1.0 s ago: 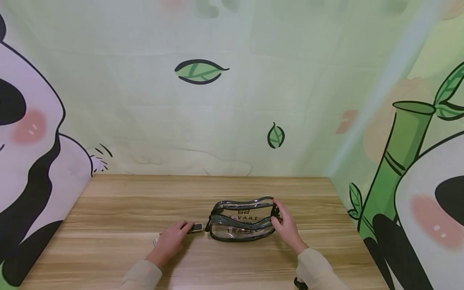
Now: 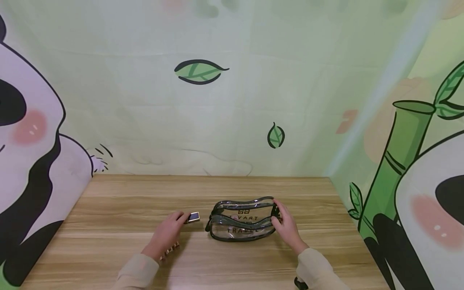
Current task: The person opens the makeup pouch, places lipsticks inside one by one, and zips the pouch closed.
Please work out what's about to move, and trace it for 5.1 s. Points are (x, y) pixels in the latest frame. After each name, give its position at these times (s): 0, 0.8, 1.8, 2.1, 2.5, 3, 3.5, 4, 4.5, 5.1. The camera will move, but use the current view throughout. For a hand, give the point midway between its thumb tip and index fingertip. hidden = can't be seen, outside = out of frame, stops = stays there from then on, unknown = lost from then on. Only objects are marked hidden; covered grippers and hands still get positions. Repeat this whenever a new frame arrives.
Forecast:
black lipstick with gold trim: (191, 217) (192, 208) (208, 197) (216, 196) (227, 198) (240, 201) (247, 207) (251, 210) (252, 214) (248, 217)
left hand: (185, 214) (188, 204) (204, 193) (212, 193) (221, 195) (233, 198) (240, 202) (242, 206) stops

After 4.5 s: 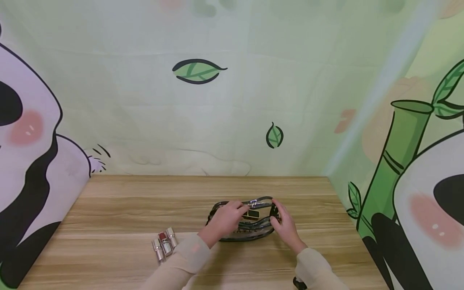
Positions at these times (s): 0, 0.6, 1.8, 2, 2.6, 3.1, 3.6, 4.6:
left hand: (243, 207) (240, 208) (235, 206) (236, 206) (233, 207) (225, 206) (215, 205) (194, 220)

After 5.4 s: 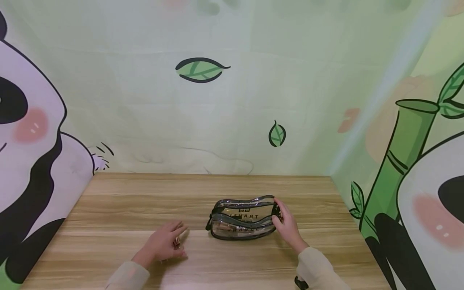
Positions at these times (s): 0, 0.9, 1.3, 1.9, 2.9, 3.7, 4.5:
pale pink metallic lipstick: (175, 241) (184, 239) (187, 236) (189, 236) (190, 234) (187, 223) (192, 207)
left hand: (188, 232) (187, 231) (188, 229) (188, 228) (185, 226) (184, 216) (187, 204)

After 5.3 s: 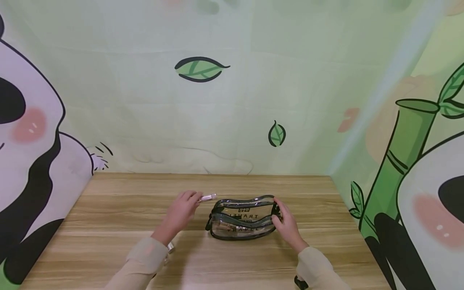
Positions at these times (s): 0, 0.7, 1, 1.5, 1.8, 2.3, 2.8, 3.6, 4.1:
pale pink metallic lipstick: (206, 198) (224, 199) (231, 202) (241, 206) (245, 207) (248, 212) (249, 214) hidden hidden
left hand: (202, 194) (217, 194) (224, 196) (232, 200) (235, 202) (238, 204) stops

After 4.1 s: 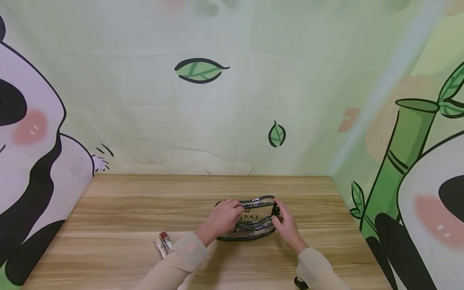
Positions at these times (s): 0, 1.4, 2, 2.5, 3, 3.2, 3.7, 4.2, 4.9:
left hand: (239, 207) (234, 208) (228, 207) (221, 206) (208, 209) (204, 211) (193, 217) (186, 226) (180, 232)

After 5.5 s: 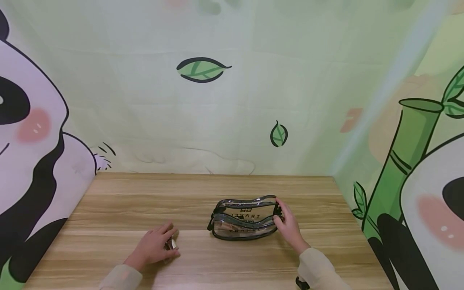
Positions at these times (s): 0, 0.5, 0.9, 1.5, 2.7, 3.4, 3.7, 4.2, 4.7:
red and silver lipstick: (171, 242) (173, 241) (178, 237) (180, 238) (179, 237) (182, 232) (182, 230) (184, 223) (189, 217)
left hand: (181, 232) (181, 232) (181, 230) (180, 230) (178, 229) (179, 226) (180, 223) (182, 217) (187, 211)

